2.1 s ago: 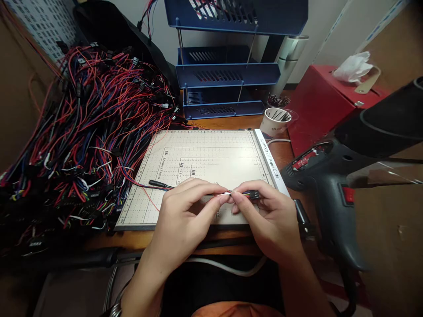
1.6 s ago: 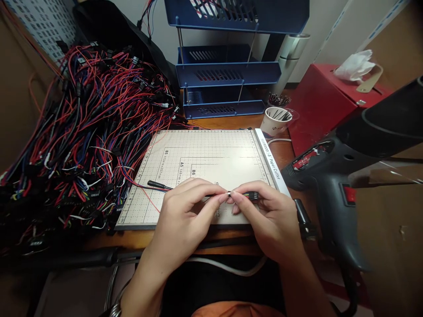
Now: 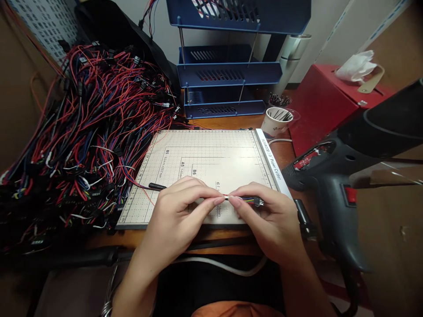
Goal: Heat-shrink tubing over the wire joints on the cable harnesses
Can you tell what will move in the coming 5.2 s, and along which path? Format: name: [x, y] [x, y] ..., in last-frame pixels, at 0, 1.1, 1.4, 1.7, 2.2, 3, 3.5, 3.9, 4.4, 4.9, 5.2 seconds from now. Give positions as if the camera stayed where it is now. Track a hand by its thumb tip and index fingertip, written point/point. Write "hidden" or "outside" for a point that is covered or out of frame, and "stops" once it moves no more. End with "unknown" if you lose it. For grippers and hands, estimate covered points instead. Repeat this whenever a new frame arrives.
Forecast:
left hand: [220, 197]/[225, 202] [219, 196]/[225, 199] [218, 197]/[225, 199] [219, 199]/[225, 200] [217, 201]/[225, 200] [212, 198]/[219, 202] [213, 198]/[221, 202] [213, 198]/[219, 200] [215, 204]/[223, 205] [214, 207]/[222, 210] [218, 210]/[223, 211]
right hand: [230, 198]/[226, 203] [232, 194]/[229, 197] [232, 195]/[229, 198] [231, 195]/[228, 198] [232, 198]/[228, 201] [229, 198]/[225, 202] [229, 196]/[226, 202] [228, 195]/[224, 202] [226, 201]/[223, 205] [230, 205]/[228, 207] [230, 208]/[230, 210]

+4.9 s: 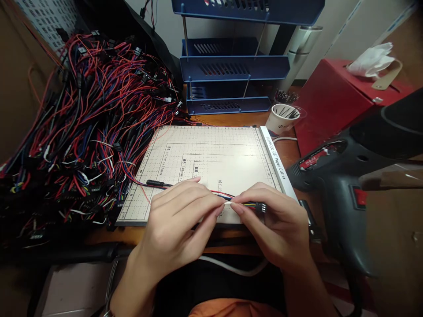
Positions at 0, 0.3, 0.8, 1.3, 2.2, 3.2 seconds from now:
multicolored cable harness with black connectors: [217, 194] [215, 194] [213, 194] [213, 195] [224, 198] [219, 181]
left hand: [216, 206]/[225, 209] [220, 209]/[227, 211] [219, 213]/[225, 218] [221, 215]/[226, 221] [221, 215]/[228, 204] [217, 187]/[223, 181]
right hand: [233, 205]/[231, 207] [233, 208]/[233, 209] [233, 211]/[233, 215] [234, 218]/[235, 222] [241, 216]/[242, 222] unknown

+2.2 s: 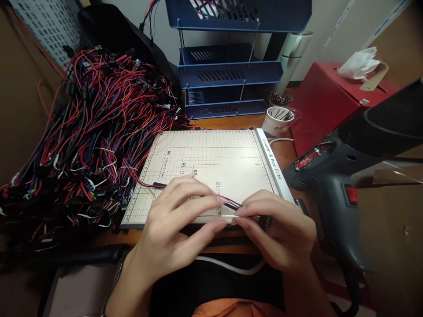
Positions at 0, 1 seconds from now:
multicolored cable harness with black connectors: [221, 199] [217, 183]
left hand: [218, 215]/[224, 204] [215, 188]/[221, 183]

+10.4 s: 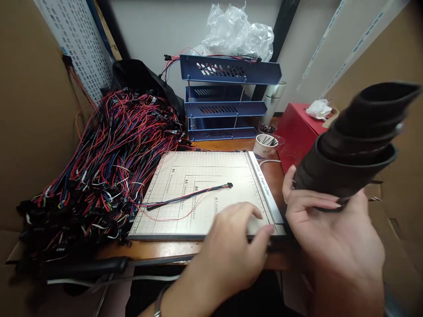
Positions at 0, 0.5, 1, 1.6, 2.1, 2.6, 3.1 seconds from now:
multicolored cable harness with black connectors: [188, 196] [188, 196] [205, 190] [204, 198] [221, 209] [214, 203] [215, 206]
dark heat gun with long black nozzle: [321, 180] [326, 169] [313, 170] stops
right hand: [354, 177]/[307, 168] [346, 174]/[299, 166] [319, 175]/[296, 167] [350, 179]/[295, 170] [226, 212]/[220, 213] [226, 216]/[222, 220] [227, 214]/[222, 217]

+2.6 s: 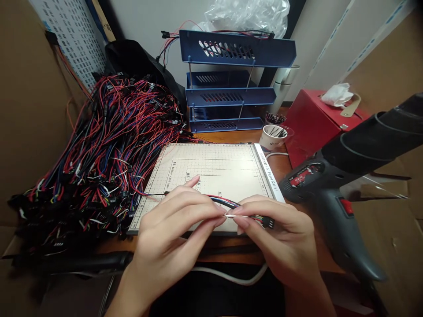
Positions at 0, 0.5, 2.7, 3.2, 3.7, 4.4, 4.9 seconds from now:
multicolored cable harness with black connectors: [218, 200] [219, 203] [66, 88] hidden hidden hidden hidden
left hand: [213, 216]/[226, 217] [215, 211]/[223, 215] [75, 107]/[85, 111] unknown
right hand: [232, 215]/[229, 220] [233, 212]/[227, 216] [205, 233]/[201, 224] unknown

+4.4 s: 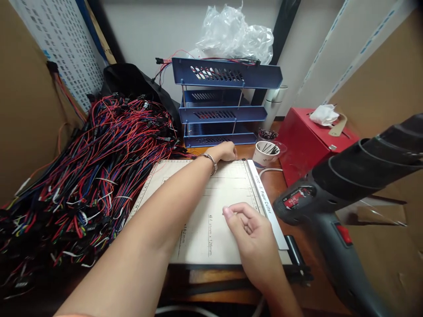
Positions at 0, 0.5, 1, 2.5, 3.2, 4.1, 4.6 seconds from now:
multicolored cable harness with black connectors: hidden [228, 136] [230, 127] [223, 193] [217, 201] [212, 197] [214, 198]
left hand: [239, 160]/[236, 157] [232, 130]/[232, 129] [226, 123]/[237, 118] [202, 151]/[196, 149] [201, 185]/[207, 187] [211, 234]/[212, 233] [207, 232]/[218, 254]
right hand: [224, 206]/[224, 223] [224, 208]/[224, 224] [236, 204]/[225, 212] [229, 204]/[225, 194] [218, 218]/[223, 203] [213, 225]/[207, 225] [224, 232]/[209, 211]

